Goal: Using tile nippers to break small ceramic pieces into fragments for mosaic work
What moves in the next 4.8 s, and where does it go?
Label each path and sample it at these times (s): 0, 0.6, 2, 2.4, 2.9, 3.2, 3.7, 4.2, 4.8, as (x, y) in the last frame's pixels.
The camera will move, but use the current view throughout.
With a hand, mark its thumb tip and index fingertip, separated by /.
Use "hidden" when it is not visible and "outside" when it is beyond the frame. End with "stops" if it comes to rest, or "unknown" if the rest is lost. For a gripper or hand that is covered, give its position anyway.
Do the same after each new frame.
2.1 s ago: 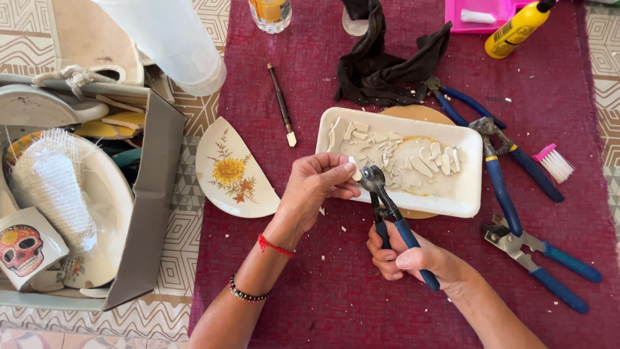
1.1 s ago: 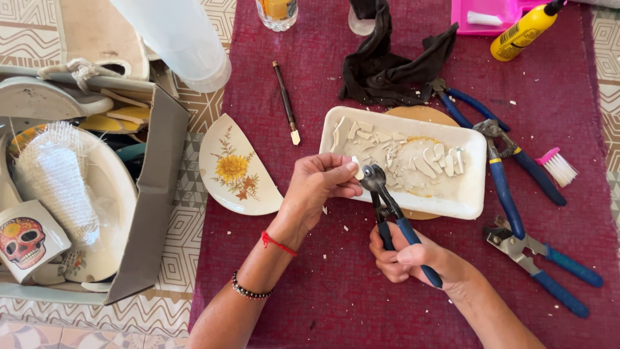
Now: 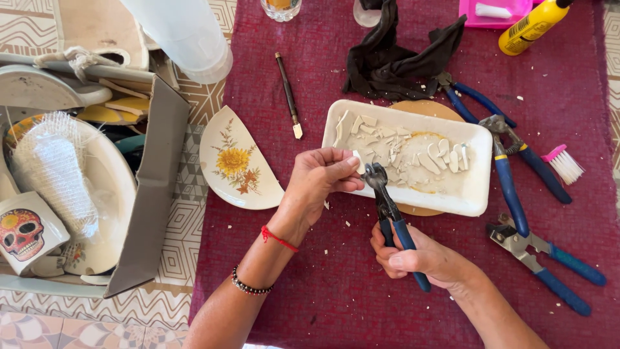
wheeled tile nippers with dark blue handles: (388, 213) (392, 212) (395, 208) (376, 258) (385, 288) (386, 285) (385, 284) (382, 284) (436, 214)
small narrow white ceramic piece: (358, 163) (360, 164) (365, 163) (336, 153) hidden hidden hidden hidden hidden
left hand: (357, 161)/(356, 161) (360, 163)/(357, 162) (364, 163)/(363, 159) (338, 153)/(337, 153) (432, 141)/(449, 129) (401, 132)/(412, 132) (400, 159)/(409, 149) (369, 180)/(367, 162) (320, 132)/(332, 127)
right hand: (389, 262)/(385, 251) (396, 259)/(383, 248) (401, 245)/(388, 245) (402, 308)/(388, 285) (421, 335)/(388, 306) (419, 333)/(387, 304) (419, 332)/(383, 301) (416, 332)/(381, 303) (442, 281)/(412, 255)

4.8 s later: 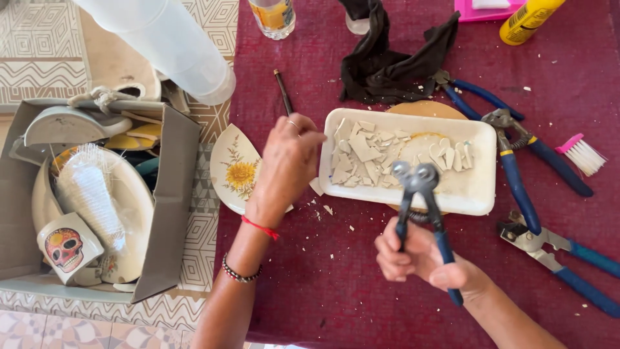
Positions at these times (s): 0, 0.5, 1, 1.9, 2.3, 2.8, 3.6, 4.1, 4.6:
wheeled tile nippers with dark blue handles: (422, 215) (428, 205) (424, 206) (418, 206) (414, 207) (404, 210) (397, 219) (395, 217) (399, 210)
larger angular cream ceramic shard: (363, 147) (353, 143) (358, 139) (350, 137) (350, 146) (364, 167) (363, 164) (361, 162) (355, 148)
left hand: (314, 141)/(325, 136) (322, 170)/(341, 163) (349, 149)/(352, 136) (343, 139)/(335, 145) (359, 163)/(331, 149) (368, 174)/(369, 146) (367, 167)/(357, 155) (364, 163)/(356, 158) (353, 154)/(351, 153)
right hand: (428, 281)/(402, 256) (434, 281)/(394, 241) (429, 284)/(390, 243) (424, 268)/(395, 245) (419, 266)/(395, 245) (406, 265)/(390, 245) (397, 273)/(380, 251) (400, 269)/(374, 245) (403, 263)/(375, 238)

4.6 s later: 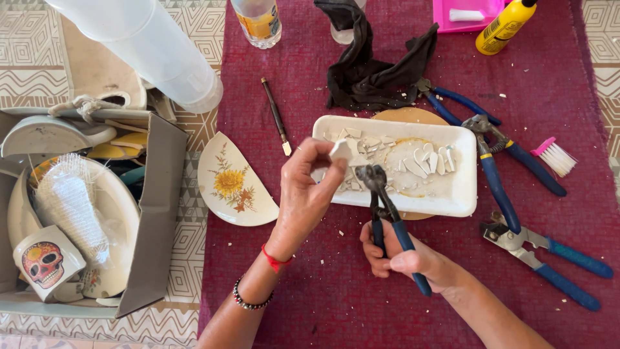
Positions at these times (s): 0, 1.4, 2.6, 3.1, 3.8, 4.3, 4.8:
larger angular cream ceramic shard: (343, 153) (358, 169) (354, 171) (356, 172) (348, 163) (340, 165) (338, 171)
left hand: (341, 158)/(339, 158) (358, 177)/(352, 159) (355, 178)/(352, 161) (358, 180)/(355, 163) (344, 169)/(338, 153) (336, 159)/(324, 146) (339, 160)/(331, 149)

